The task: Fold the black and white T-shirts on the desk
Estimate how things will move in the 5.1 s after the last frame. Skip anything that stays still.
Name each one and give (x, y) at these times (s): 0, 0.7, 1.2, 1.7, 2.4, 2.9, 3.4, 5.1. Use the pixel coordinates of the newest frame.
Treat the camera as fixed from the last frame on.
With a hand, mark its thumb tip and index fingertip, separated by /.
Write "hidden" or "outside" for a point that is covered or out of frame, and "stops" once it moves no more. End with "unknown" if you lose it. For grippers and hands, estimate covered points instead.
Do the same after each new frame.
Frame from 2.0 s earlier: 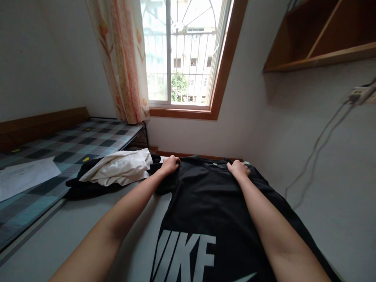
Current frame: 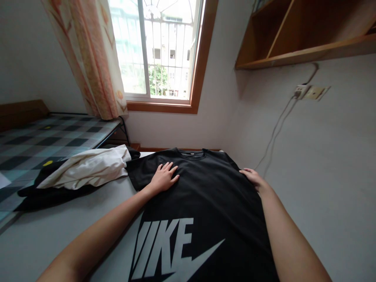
black Nike T-shirt: (200, 215) (200, 216) (200, 216) (200, 216) (200, 216) (200, 216) (195, 222) (194, 222)
left hand: (179, 175)/(178, 167) (178, 176)/(178, 167) (178, 175)/(178, 167) (178, 176)/(178, 167) (178, 176)/(178, 167) (179, 175)/(178, 166) (181, 179)/(181, 169) (187, 191)/(187, 182)
right hand: (239, 170)/(240, 168) (256, 165)/(258, 163) unknown

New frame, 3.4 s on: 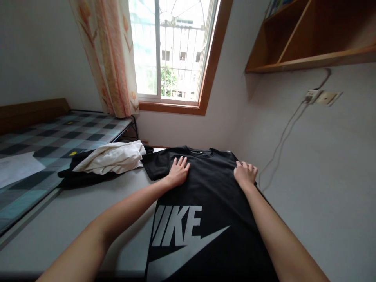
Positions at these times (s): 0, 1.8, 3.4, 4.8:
black Nike T-shirt: (206, 206) (206, 205) (218, 242) (218, 242)
white T-shirt: (115, 157) (115, 157) (136, 128) (201, 149)
left hand: (191, 174)/(191, 165) (196, 183)/(196, 176) (134, 97)/(133, 98) (165, 99)/(171, 93)
right hand: (234, 166)/(234, 163) (233, 161)/(231, 160) (221, 168)/(218, 169) unknown

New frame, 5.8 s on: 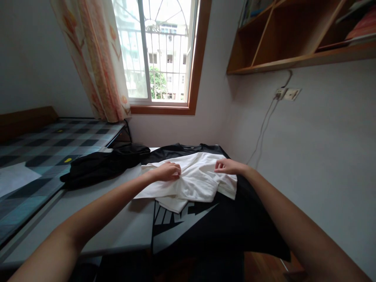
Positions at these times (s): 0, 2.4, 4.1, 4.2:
white T-shirt: (189, 179) (185, 180) (182, 193) (182, 193)
left hand: (178, 178)/(180, 178) (195, 160)/(193, 147) (144, 170)/(148, 163) (150, 173)/(156, 164)
right hand: (213, 174)/(215, 172) (217, 130)/(213, 127) (211, 168)/(212, 165) (205, 170)/(207, 169)

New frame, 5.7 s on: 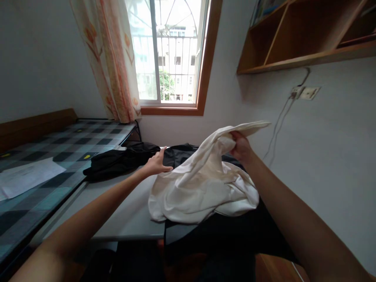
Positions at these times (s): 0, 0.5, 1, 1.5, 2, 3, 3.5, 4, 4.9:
white T-shirt: (203, 182) (211, 191) (213, 191) (207, 193) (213, 171) (215, 185) (226, 174) (227, 190) (230, 192)
left hand: (173, 169)/(168, 150) (181, 174)/(177, 176) (178, 177)/(175, 166) (167, 196)/(171, 190) (181, 161)/(183, 158) (186, 163)/(185, 162) (174, 122)/(179, 133) (174, 132)/(174, 131) (192, 175)/(195, 170)
right hand: (225, 131)/(225, 133) (266, 164)/(268, 163) (257, 172)/(255, 166) (233, 188)/(223, 173) (251, 143)/(252, 143) (237, 182)/(233, 176) (279, 166)/(272, 158) (254, 150)/(255, 146) (269, 147)/(266, 144)

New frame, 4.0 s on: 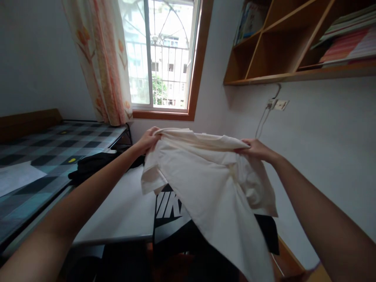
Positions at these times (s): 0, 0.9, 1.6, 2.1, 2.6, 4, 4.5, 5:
white T-shirt: (211, 188) (214, 190) (209, 200) (204, 164) (194, 200) (197, 179) (189, 194) (190, 191)
left hand: (165, 135)/(164, 134) (180, 174)/(184, 170) (167, 135)/(169, 141) (157, 123)/(165, 130) (161, 161)/(161, 161) (172, 124)/(169, 125) (171, 151)/(168, 152) (174, 147)/(172, 148)
right hand: (234, 152)/(236, 149) (247, 150)/(245, 147) (269, 122)/(267, 120) unknown

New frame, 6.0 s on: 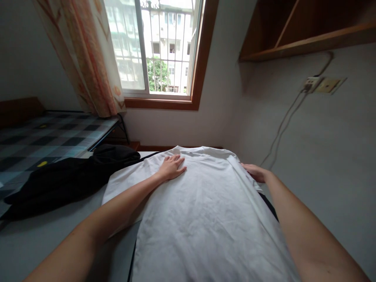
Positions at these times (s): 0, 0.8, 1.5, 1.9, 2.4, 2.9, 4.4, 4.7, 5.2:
white T-shirt: (197, 214) (196, 215) (195, 216) (193, 219) (191, 220) (196, 221) (213, 261) (214, 264) (216, 265)
left hand: (186, 168)/(185, 159) (185, 167)/(185, 159) (158, 165)/(160, 162) (131, 171)/(125, 172) (130, 167)/(129, 163) (170, 197)/(173, 184) outside outside outside

